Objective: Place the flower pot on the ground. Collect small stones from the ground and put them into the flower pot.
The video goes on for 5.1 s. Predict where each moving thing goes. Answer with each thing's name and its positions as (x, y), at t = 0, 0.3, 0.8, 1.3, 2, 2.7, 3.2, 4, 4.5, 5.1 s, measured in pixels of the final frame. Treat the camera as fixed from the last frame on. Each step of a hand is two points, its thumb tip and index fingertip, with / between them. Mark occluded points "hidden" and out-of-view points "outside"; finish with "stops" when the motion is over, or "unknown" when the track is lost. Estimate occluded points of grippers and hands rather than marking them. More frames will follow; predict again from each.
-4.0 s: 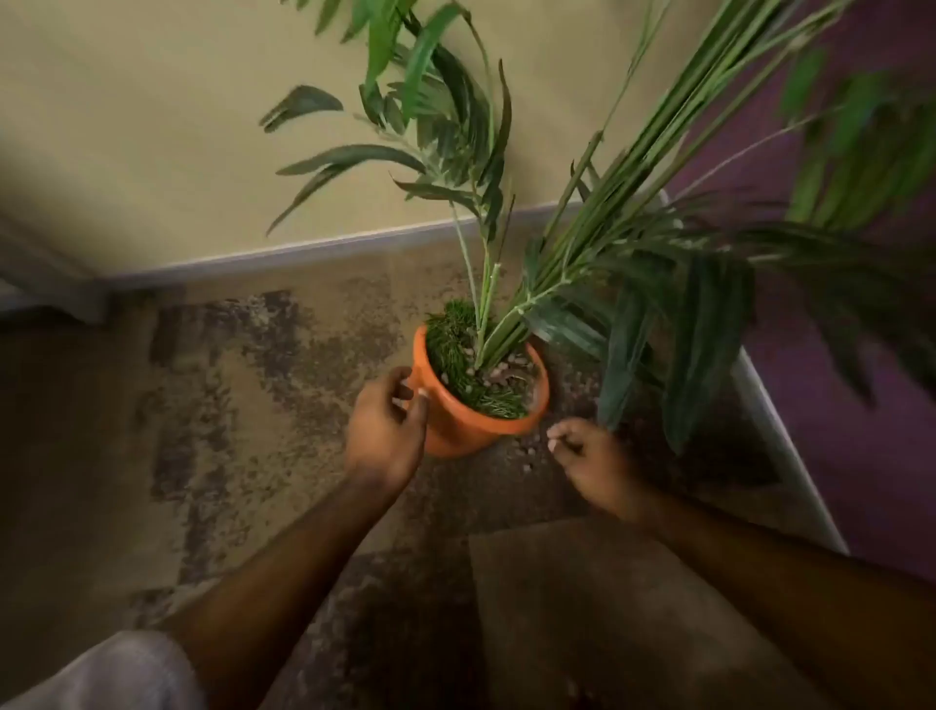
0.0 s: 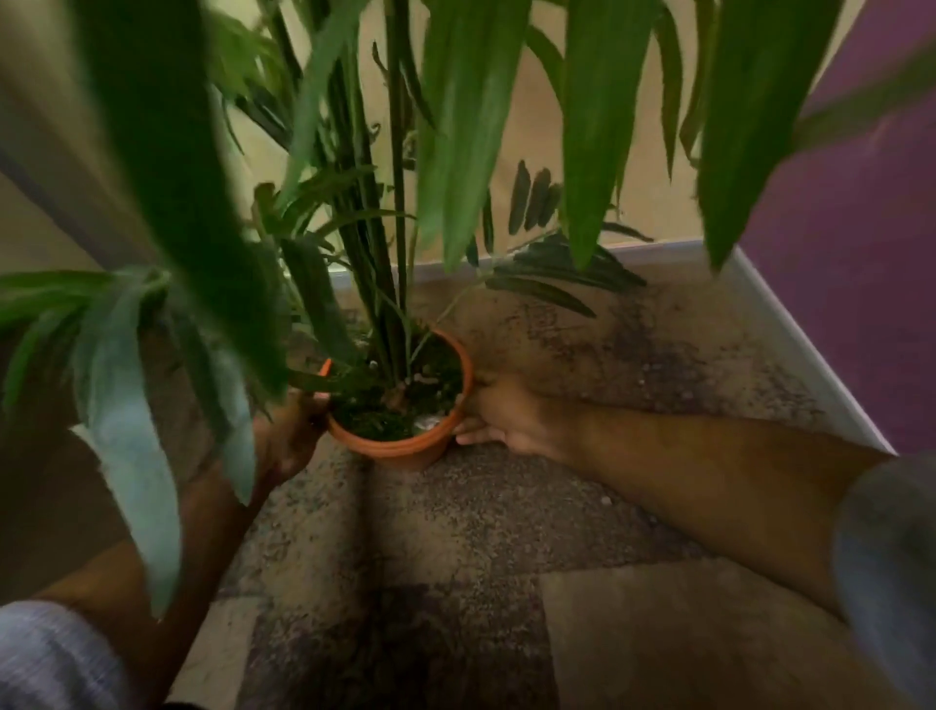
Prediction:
handful of small brown stones: hidden hidden hidden hidden (614, 500) (573, 473) (616, 474) (567, 470) (532, 467) hidden
handful of small brown stones: hidden hidden hidden hidden (664, 485) (627, 509) (684, 468) (658, 519) hidden hidden
left hand: (329, 399)/(337, 387) (320, 401)/(335, 397) (492, 439)/(484, 431) (580, 496)/(570, 448) (601, 498)/(612, 501) (581, 475)/(584, 461) (640, 483)/(633, 473) (559, 448)/(568, 467) (524, 456)/(544, 447) (370, 426)/(376, 408)
right hand: (455, 401)/(444, 395) (480, 400)/(480, 380) (612, 418)/(608, 409) (744, 510)/(734, 484) (670, 508)/(652, 478) (645, 513)/(631, 518) (677, 488)/(666, 476) (659, 522)/(647, 523) (652, 536)/(647, 525) (446, 410)/(447, 405)

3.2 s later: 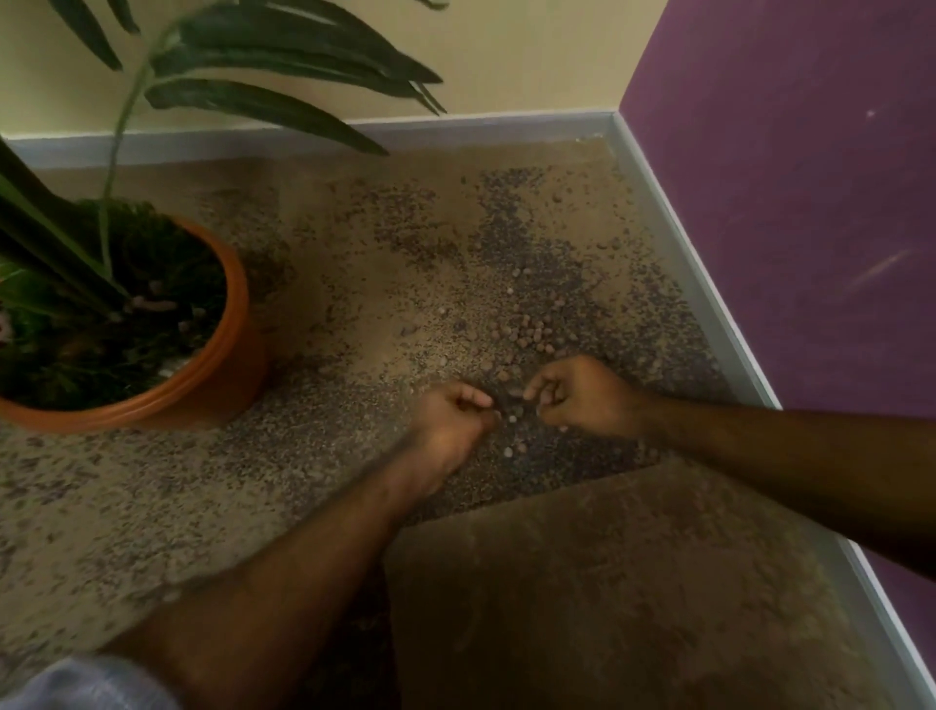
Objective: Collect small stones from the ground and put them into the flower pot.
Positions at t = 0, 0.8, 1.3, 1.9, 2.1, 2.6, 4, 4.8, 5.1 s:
handful of small brown stones: (472, 408) (405, 414) (352, 418) hidden hidden hidden hidden hidden hidden
handful of small brown stones: (550, 392) (521, 451) hidden hidden hidden hidden hidden hidden hidden
handful of small brown stones: hidden hidden hidden hidden hidden hidden (539, 339) (570, 332) (572, 338)
left hand: (499, 416)/(491, 405) (404, 383)/(412, 407) (340, 405)/(365, 390) (34, 395)/(18, 366) outside outside (449, 370)/(444, 338) (399, 353)/(416, 348) (402, 380)/(405, 373)
right hand: (542, 415)/(531, 403) (522, 454)/(509, 458) (513, 472)/(507, 462) (178, 357)/(172, 350) (143, 352)/(138, 346) (227, 294)/(187, 271) (544, 361)/(541, 316) (566, 345)/(558, 344) (560, 353)/(555, 346)

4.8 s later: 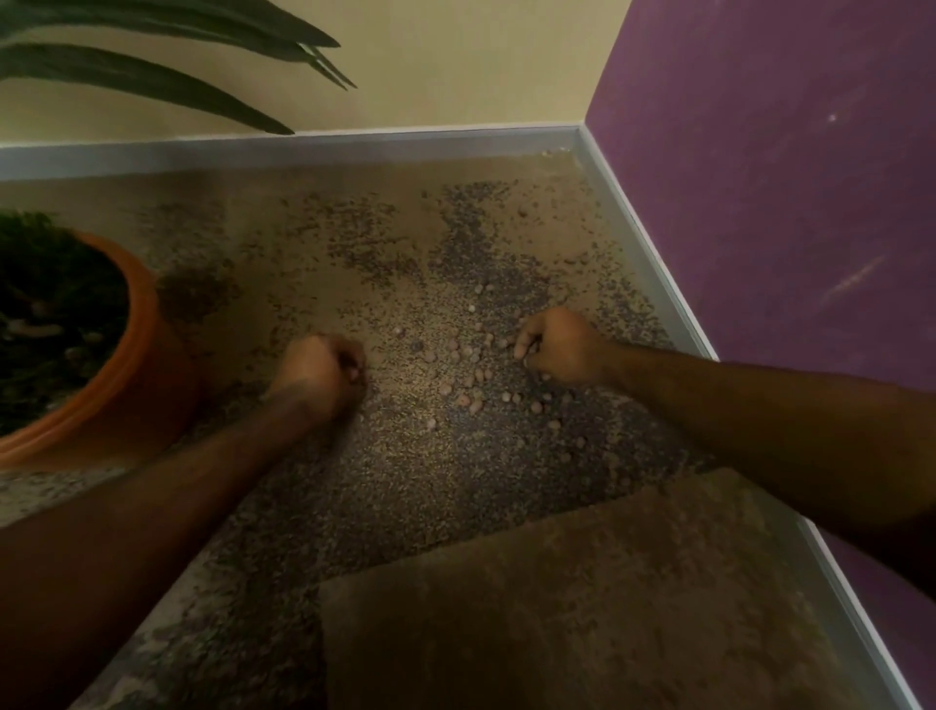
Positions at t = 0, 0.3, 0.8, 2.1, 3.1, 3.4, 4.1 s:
handful of small brown stones: (351, 366) (343, 377) (324, 402) hidden hidden hidden hidden
handful of small brown stones: (532, 347) (533, 354) (474, 366) hidden hidden hidden hidden
left hand: (346, 372)/(365, 367) (349, 402)/(351, 395) (331, 386)/(330, 378) outside outside outside (370, 445)/(365, 397)
right hand: (528, 361)/(520, 360) (521, 370)/(516, 363) (463, 354)/(443, 353) outside (110, 233)/(119, 288) (355, 325)/(336, 337) (473, 411)/(474, 355)

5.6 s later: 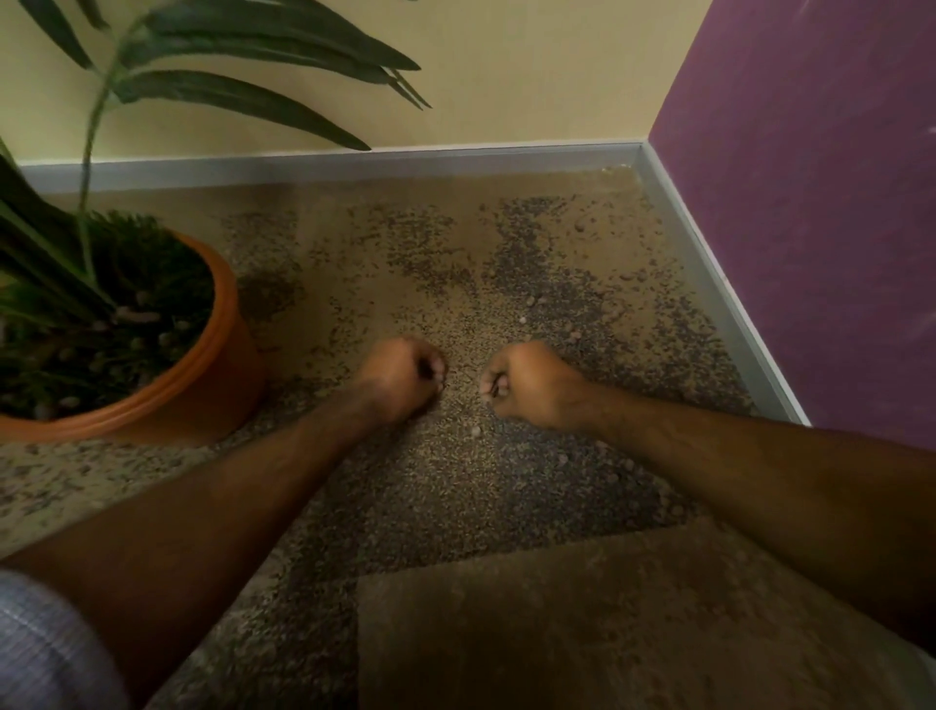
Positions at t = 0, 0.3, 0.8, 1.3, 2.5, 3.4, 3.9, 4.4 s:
handful of small brown stones: (427, 370) (427, 367) (435, 413) hidden (283, 463) hidden hidden hidden
handful of small brown stones: (496, 385) (502, 385) (512, 384) (529, 373) (432, 394) (97, 340) hidden hidden
left hand: (432, 382)/(440, 378) (442, 376)/(446, 368) (462, 398)/(465, 398) (475, 426)/(477, 429) (280, 411)/(306, 422) outside outside (341, 418)/(345, 441)
right hand: (495, 409)/(486, 397) (485, 405)/(476, 401) (498, 383)/(493, 370) (524, 354)/(519, 362) (412, 374)/(404, 379) outside/(4, 295) (221, 231)/(226, 278) (530, 328)/(517, 328)

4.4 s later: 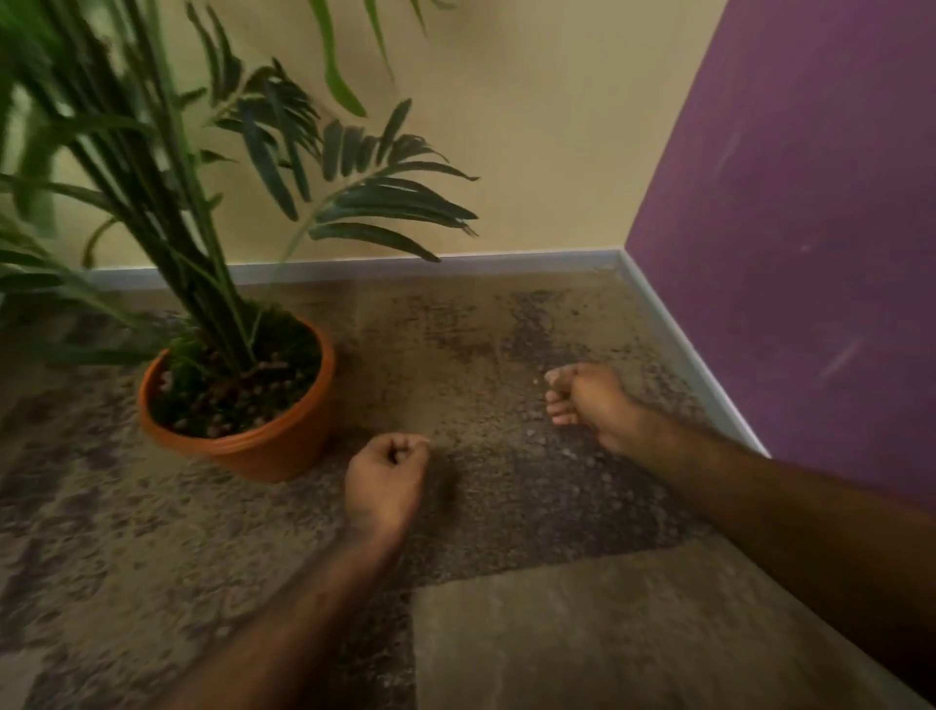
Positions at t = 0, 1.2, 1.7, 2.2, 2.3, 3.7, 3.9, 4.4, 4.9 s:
handful of small brown stones: hidden (596, 471) (580, 464) (580, 458) (580, 461) hidden hidden hidden (371, 449)
handful of small brown stones: hidden (617, 483) (627, 488) (651, 494) (662, 479) hidden hidden hidden hidden
left hand: (423, 441)/(426, 457) (594, 484)/(601, 449) (577, 474)/(582, 469) (583, 455)/(588, 441) (589, 450)/(593, 443) (606, 501)/(603, 498) (589, 486)/(588, 483) (556, 456)/(570, 466) (394, 421)/(404, 423)
right hand: (554, 382)/(544, 382) (607, 497)/(606, 452) (621, 491)/(619, 490) (648, 500)/(642, 483) (660, 483)/(653, 465) (632, 444)/(632, 426) (637, 446)/(629, 434) (572, 451)/(571, 456) (461, 409)/(463, 417)

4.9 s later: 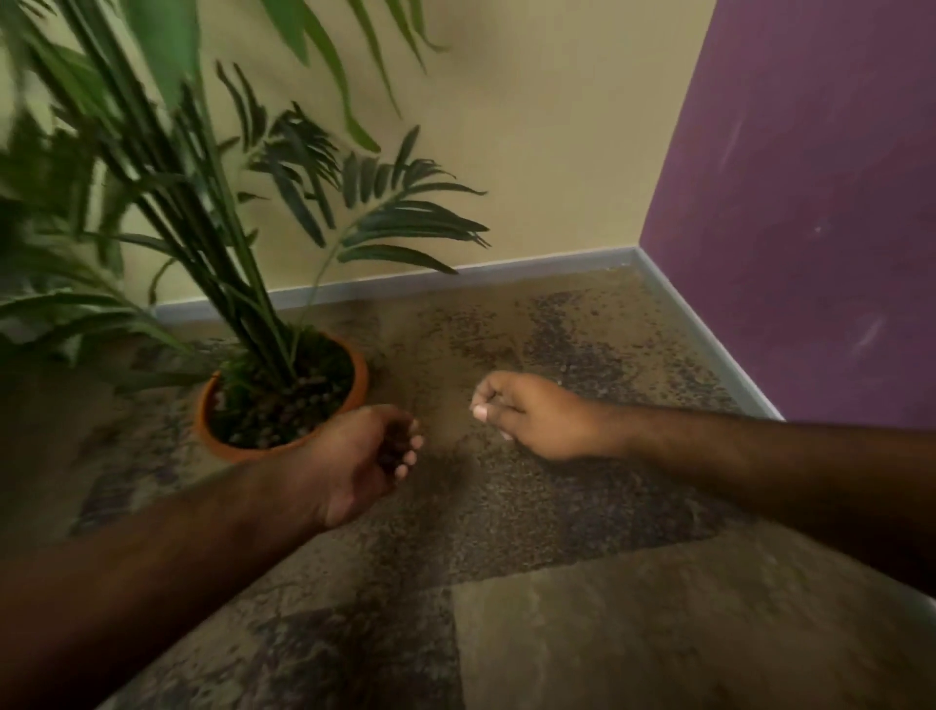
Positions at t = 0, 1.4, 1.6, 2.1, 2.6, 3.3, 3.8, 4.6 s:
handful of small brown stones: hidden hidden hidden hidden hidden (544, 405) (542, 413) (510, 419)
handful of small brown stones: hidden hidden hidden hidden hidden (580, 402) (571, 401) (552, 407)
left hand: (412, 424)/(420, 426) (128, 365)/(208, 381) (138, 373)/(194, 376) (284, 380)/(295, 374) (418, 403)/(414, 405) (530, 408)/(542, 386) (542, 414)/(547, 409) (519, 404)/(522, 399)
right hand: (473, 408)/(476, 416) (279, 363)/(262, 370) (272, 354)/(266, 372) (427, 328)/(415, 335) (571, 383)/(565, 388) (591, 410)/(566, 391) (587, 408)/(565, 402) (559, 411)/(545, 411)

